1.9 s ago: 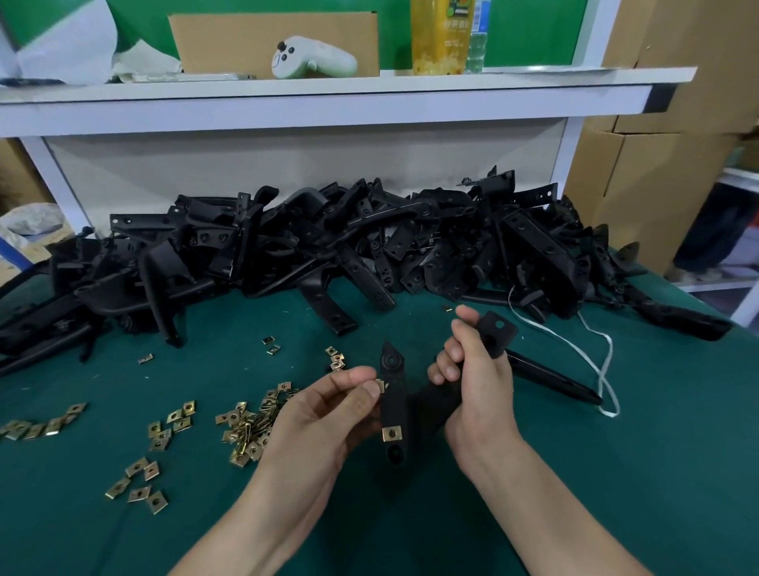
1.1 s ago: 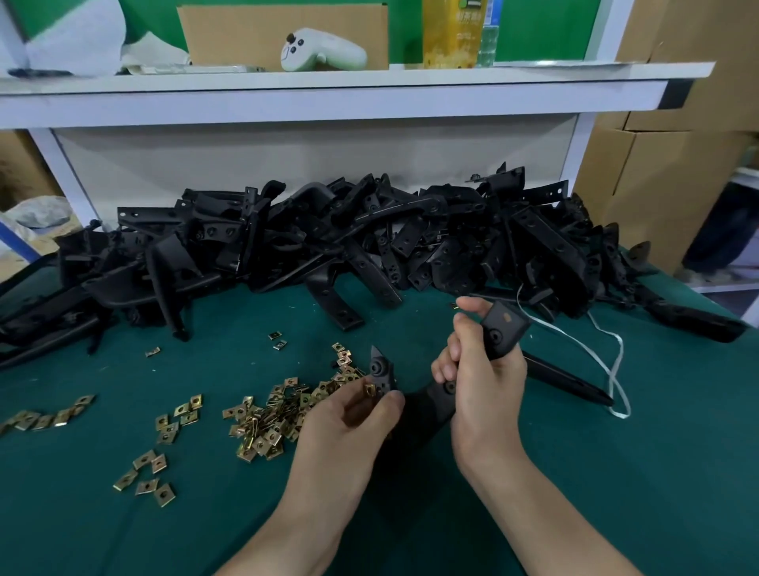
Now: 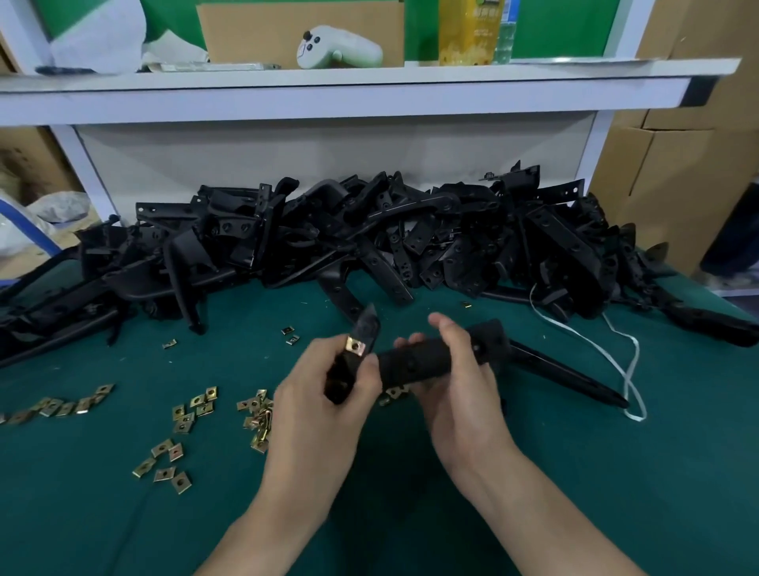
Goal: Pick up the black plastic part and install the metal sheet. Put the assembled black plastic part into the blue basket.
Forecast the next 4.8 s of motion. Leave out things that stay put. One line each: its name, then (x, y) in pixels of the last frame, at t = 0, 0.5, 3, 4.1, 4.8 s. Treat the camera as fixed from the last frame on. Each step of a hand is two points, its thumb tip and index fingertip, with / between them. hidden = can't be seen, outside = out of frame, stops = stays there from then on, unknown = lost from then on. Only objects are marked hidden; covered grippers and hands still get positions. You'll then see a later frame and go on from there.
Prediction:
black plastic bracket: (409, 362) (405, 346) hidden hidden hidden
black plastic bracket: (548, 368) (548, 368) (548, 368) (457, 340) (435, 338)
brass metal clip: (355, 347) (350, 328) hidden hidden hidden
left hand: (377, 359)/(376, 361) (359, 344)/(350, 318) (703, 520)/(653, 428) (341, 355)/(344, 347) (338, 347)/(341, 339)
right hand: (431, 321)/(421, 319) (443, 321)/(420, 321) outside (449, 341)/(490, 305) (394, 323)/(391, 314)

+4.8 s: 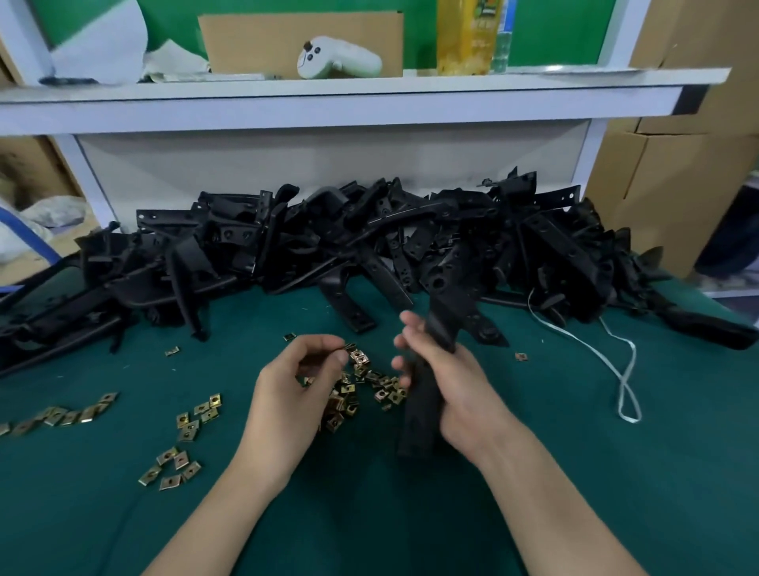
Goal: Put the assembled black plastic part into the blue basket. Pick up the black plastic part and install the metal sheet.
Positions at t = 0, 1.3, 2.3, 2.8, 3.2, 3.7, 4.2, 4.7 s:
black plastic bracket: (436, 344) (433, 356) (417, 329) (410, 337) (404, 329) stops
brass metal clip: (345, 349) (346, 339) (337, 330) (344, 335) (360, 345) (375, 353) stops
left hand: (341, 354)/(345, 346) (336, 339)/(354, 350) (333, 343)/(338, 329) (334, 340)/(352, 334) (352, 339)/(372, 349) (377, 366)/(379, 345) (367, 351)/(386, 364) (366, 346)/(392, 366)
right hand: (397, 330)/(393, 321) (405, 326)/(395, 309) (401, 333)/(421, 338) (397, 363)/(391, 293) (399, 365)/(393, 295) (407, 373)/(398, 299) (412, 370)/(398, 297) (416, 373)/(397, 301)

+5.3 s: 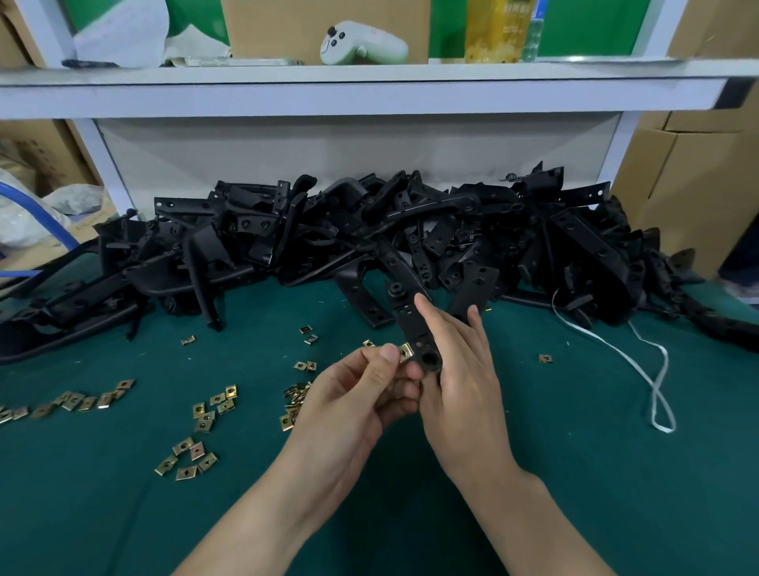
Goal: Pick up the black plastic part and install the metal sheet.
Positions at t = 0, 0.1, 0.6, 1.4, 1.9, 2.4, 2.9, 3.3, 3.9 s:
black plastic bracket: (433, 327) (435, 325) (435, 327) (431, 329) (423, 330) (414, 335) (459, 323) (440, 328) (443, 326)
brass metal clip: (406, 352) (404, 346) (410, 349) (412, 348) (411, 349) (402, 355) (443, 335) (422, 344) (426, 341)
left hand: (397, 346)/(415, 362) (399, 351)/(411, 353) (408, 360)/(412, 346) (408, 360)/(408, 345) (393, 357)/(404, 330) (392, 357)/(398, 331) (396, 390)/(374, 355) (360, 378)/(354, 376) (331, 334)/(332, 314)
right hand: (438, 363)/(422, 296) (435, 367)/(425, 295) (433, 368)/(423, 296) (432, 371)/(424, 300) (424, 370)/(406, 301) (418, 372)/(395, 310) (450, 358)/(445, 300) (433, 368)/(416, 307) (440, 362)/(425, 305)

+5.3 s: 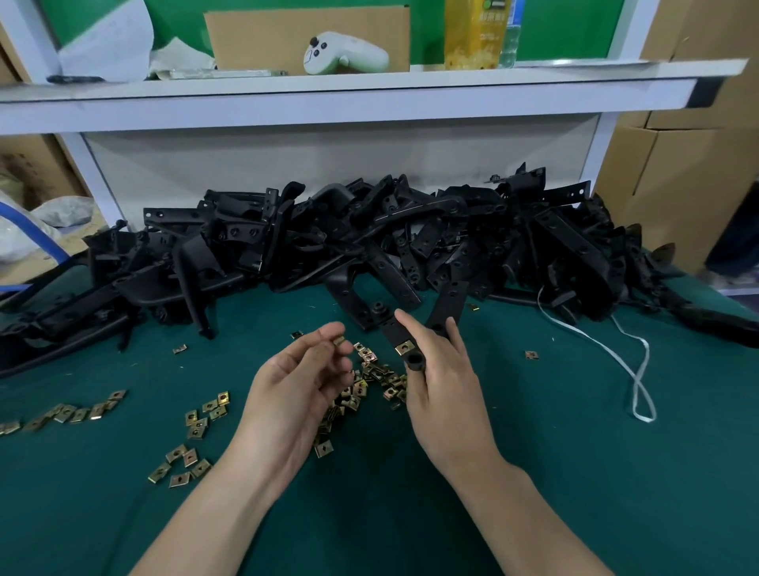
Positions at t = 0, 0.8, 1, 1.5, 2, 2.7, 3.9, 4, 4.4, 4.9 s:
black plastic bracket: (421, 331) (420, 331) (419, 331) (406, 334) (404, 334) (394, 341) (406, 337) stops
brass metal clip: (404, 348) (403, 348) (404, 348) (392, 357) (392, 358) (382, 366) (391, 359) stops
brass metal clip: (338, 341) (326, 341) (332, 341) (353, 338) (355, 342) (358, 342) (349, 354) hidden hidden hidden
left hand: (329, 343)/(345, 332) (329, 342)/(343, 335) (333, 334)/(349, 333) (346, 339)/(362, 341) (348, 343)/(360, 347) (350, 337)/(363, 349) (339, 347)/(351, 342) (347, 348)/(360, 341) (338, 345)/(353, 339) (347, 348)/(365, 344)
right hand: (421, 366)/(403, 310) (418, 370)/(399, 310) (418, 370)/(398, 310) (414, 379)/(386, 314) (411, 378)/(382, 315) (401, 387)/(368, 326) (408, 380)/(370, 326) (410, 380)/(372, 324) (409, 377)/(373, 321) (411, 374)/(377, 319)

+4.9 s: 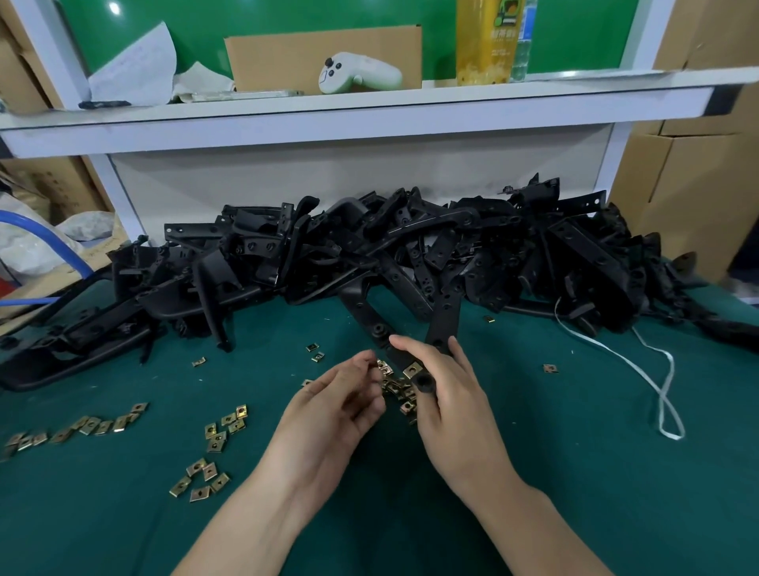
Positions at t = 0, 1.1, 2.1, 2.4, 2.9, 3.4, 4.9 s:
black plastic bracket: (425, 348) (418, 351) (412, 355) (409, 356) (407, 354) (401, 359) (393, 373)
left hand: (365, 363)/(382, 358) (371, 374)/(376, 356) (379, 382)/(384, 373) (377, 381)/(380, 374) (381, 377)/(380, 372) (377, 384)/(375, 369) (388, 379)/(374, 346)
right hand: (428, 388)/(394, 333) (426, 393)/(385, 337) (427, 400)/(378, 345) (427, 404)/(374, 349) (422, 396)/(378, 342) (420, 401)/(380, 347) (400, 391)/(372, 362)

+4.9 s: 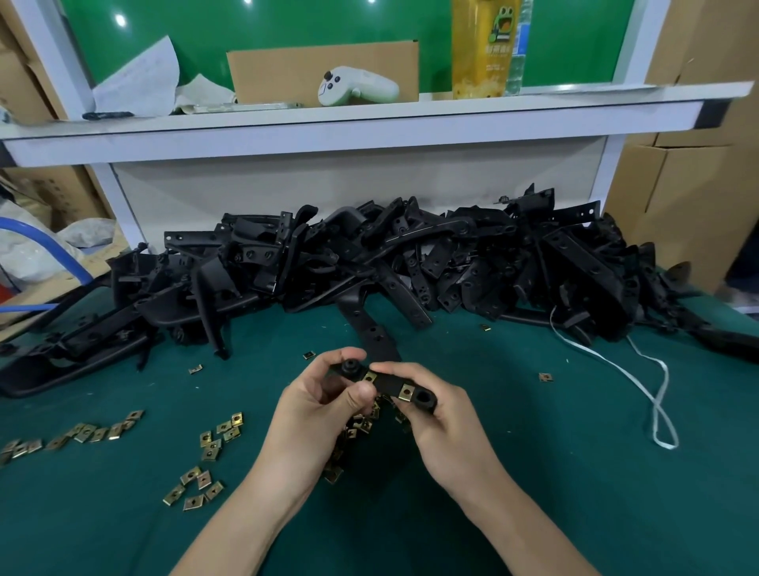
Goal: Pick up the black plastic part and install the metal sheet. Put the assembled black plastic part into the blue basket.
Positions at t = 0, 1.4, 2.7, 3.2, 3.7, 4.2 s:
black plastic bracket: (388, 380) outside hidden hidden hidden hidden
brass metal clip: (407, 392) outside hidden hidden hidden hidden
brass metal clip: (370, 376) outside hidden hidden hidden hidden
left hand: (382, 386)/(368, 353) (755, 487)/outside unknown
right hand: (395, 398)/(366, 369) outside unknown

